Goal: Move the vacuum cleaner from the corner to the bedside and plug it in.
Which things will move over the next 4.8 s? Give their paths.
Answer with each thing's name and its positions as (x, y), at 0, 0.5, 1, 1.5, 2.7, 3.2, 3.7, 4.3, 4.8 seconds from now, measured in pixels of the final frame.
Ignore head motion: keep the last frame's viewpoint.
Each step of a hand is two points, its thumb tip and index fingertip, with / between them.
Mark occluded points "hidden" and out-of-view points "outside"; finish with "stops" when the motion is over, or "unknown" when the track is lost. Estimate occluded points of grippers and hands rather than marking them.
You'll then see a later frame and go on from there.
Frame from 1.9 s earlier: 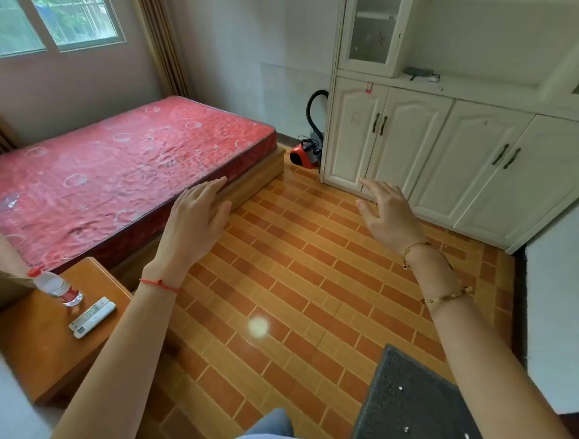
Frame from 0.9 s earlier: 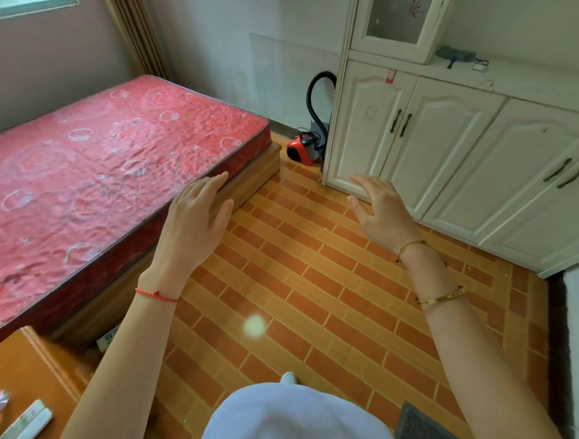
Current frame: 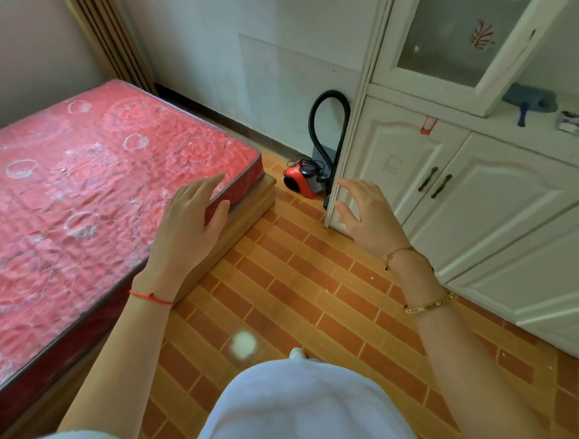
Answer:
red and black vacuum cleaner: (304, 177) (304, 177) (304, 177) (304, 177) (304, 177) (304, 177) (305, 177) (302, 179) (298, 155)
black vacuum hose with wand and nozzle: (340, 145) (340, 145) (340, 145) (340, 145) (340, 145) (340, 145) (329, 142) (324, 135) (322, 92)
black power cord with plug: hidden (304, 163) (304, 163) (304, 163) (304, 163) (304, 163) (310, 163) (308, 163) (307, 136)
left hand: (224, 201)/(221, 175) (247, 112)/(245, 98) (268, 55)/(268, 48) (288, 52)/(288, 46) (298, 141)/(301, 133) (303, 165)/(307, 153) (305, 166)/(308, 160) (300, 165)/(303, 161) (295, 137)/(300, 133)
right hand: (338, 200)/(337, 179) (320, 116)/(320, 105) (319, 63)/(320, 58) (329, 63)/(331, 60) (320, 142)/(337, 136) (319, 157)/(341, 152) (324, 157)/(334, 154) (324, 149)/(328, 146) (323, 115)/(326, 112)

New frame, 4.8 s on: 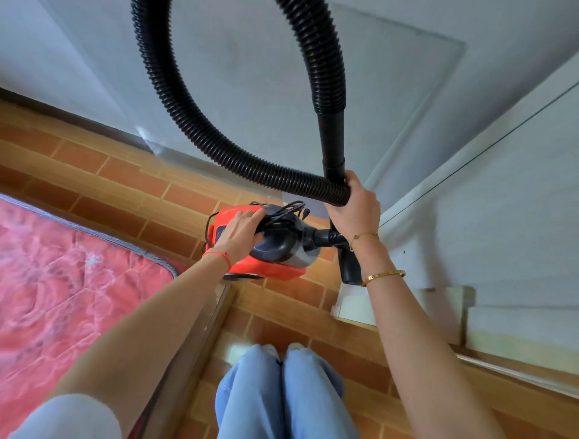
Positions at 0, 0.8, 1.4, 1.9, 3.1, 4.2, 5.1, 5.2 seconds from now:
red and black vacuum cleaner: (267, 243) (215, 299) outside outside hidden hidden outside outside
black vacuum hose with wand and nozzle: (334, 163) hidden hidden hidden hidden hidden outside outside
black power cord with plug: (282, 215) (223, 226) outside hidden hidden hidden outside outside
left hand: (256, 234)/(264, 216) (174, 294)/(187, 234) outside outside unknown
right hand: (326, 193)/(333, 177) (429, 86)/(454, 6) unknown

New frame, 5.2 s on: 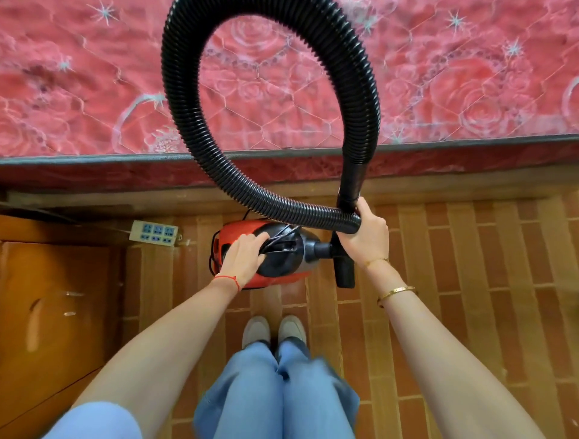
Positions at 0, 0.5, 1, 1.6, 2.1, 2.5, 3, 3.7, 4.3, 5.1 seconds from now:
black vacuum hose with wand and nozzle: (349, 192) (337, 196) (326, 194) stops
black power cord with plug: (279, 236) (275, 238) (268, 244) (241, 252) (233, 253) (223, 254) (209, 258) (180, 259) (178, 249) (185, 251)
left hand: (262, 255)/(266, 240) (262, 256)/(264, 242) (262, 262)/(265, 247) (232, 269)/(235, 258) (212, 280)/(216, 270) (205, 280)/(206, 268) (201, 254)/(203, 250) (172, 256)/(169, 252) (156, 262)/(151, 251) (172, 260)/(165, 240)
right hand: (339, 223)/(345, 199) (326, 223)/(332, 204) (315, 224)/(329, 200) (289, 230)/(297, 219) (270, 231)/(268, 224) (256, 223)/(254, 220) (211, 237)/(210, 232) (171, 227)/(182, 228) (154, 220)/(161, 226) (163, 230)/(166, 229)

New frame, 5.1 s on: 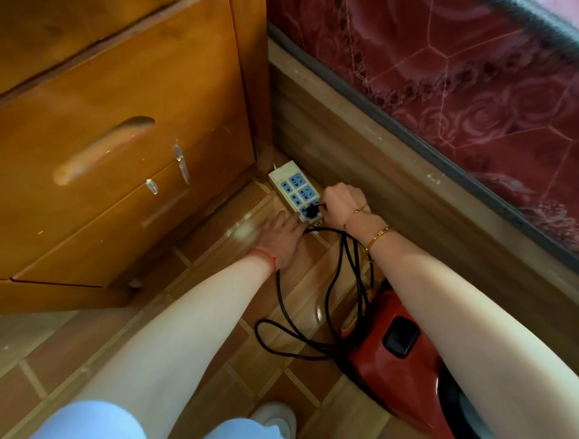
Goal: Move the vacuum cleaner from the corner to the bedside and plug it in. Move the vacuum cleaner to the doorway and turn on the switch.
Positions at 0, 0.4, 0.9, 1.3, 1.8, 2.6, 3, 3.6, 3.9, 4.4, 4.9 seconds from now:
red and black vacuum cleaner: (425, 371) (425, 371) (425, 371) (425, 371) (425, 371) (425, 371) (425, 371) (425, 371) (422, 373) (450, 402) outside
black power cord with plug: (326, 253) (323, 255) (322, 256) (321, 255) (318, 259) (325, 266) (325, 266) (325, 266) (325, 266) (325, 266) (574, 371)
left hand: (292, 246)/(306, 217) (290, 249)/(306, 219) (289, 252)/(306, 219) (301, 229)/(294, 197) (296, 229)/(293, 200) (340, 226)/(347, 189) (564, 338)/(575, 310) outside outside/(533, 397) outside unknown
right hand: (327, 204)/(327, 206) (318, 201)/(317, 195) (315, 200)/(314, 190) (315, 202)/(313, 189) (306, 205)/(301, 193) (359, 194)/(356, 189) outside outside outside outside unknown

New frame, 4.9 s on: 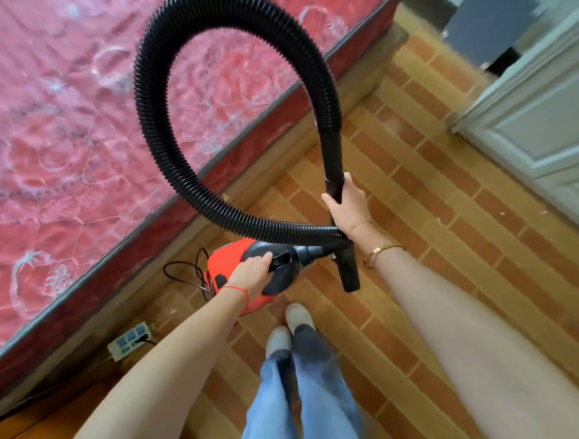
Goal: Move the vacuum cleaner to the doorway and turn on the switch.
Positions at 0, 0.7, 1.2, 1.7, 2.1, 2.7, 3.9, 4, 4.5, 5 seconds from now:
red and black vacuum cleaner: (256, 271) (378, 311) (475, 419) outside outside outside outside outside outside outside
black vacuum hose with wand and nozzle: (335, 179) outside outside outside outside outside outside outside outside outside
black power cord with plug: (185, 276) (297, 271) (376, 351) (432, 415) (457, 405) (511, 384) (454, 345) stops
left hand: (268, 270)/(266, 263) (414, 335)/(416, 319) outside outside outside outside outside outside outside (521, 426)/(542, 416)
right hand: (325, 192)/(333, 186) outside outside outside outside outside outside outside outside outside

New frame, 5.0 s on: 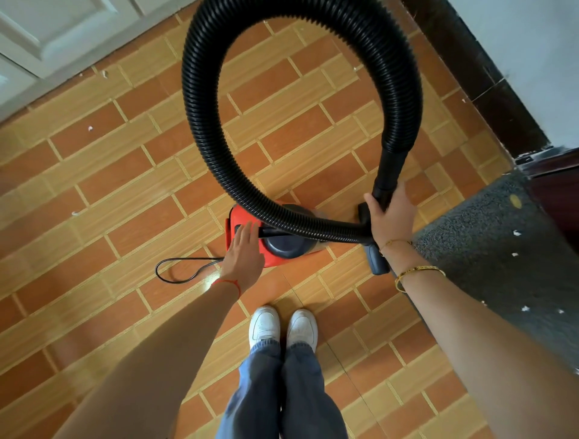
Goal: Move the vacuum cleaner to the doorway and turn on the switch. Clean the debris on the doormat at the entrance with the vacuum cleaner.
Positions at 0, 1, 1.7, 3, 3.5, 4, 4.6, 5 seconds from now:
black vacuum hose with wand and nozzle: (385, 188) (366, 190) (381, 159) (329, 212) (391, 259) (502, 349) (553, 366) (548, 345)
left hand: (257, 255)/(254, 221) (246, 260)/(241, 230) (273, 274)/(272, 240) (321, 215)/(316, 192) (398, 271)/(376, 249) (538, 380)/(507, 346) outside/(563, 378) outside/(560, 351)
right hand: (366, 192)/(379, 189) (350, 190)/(366, 191) (367, 153)/(377, 150) (328, 226)/(331, 203) (381, 262)/(381, 247) (484, 339)/(476, 320) (536, 352)/(518, 334) (531, 330)/(522, 316)

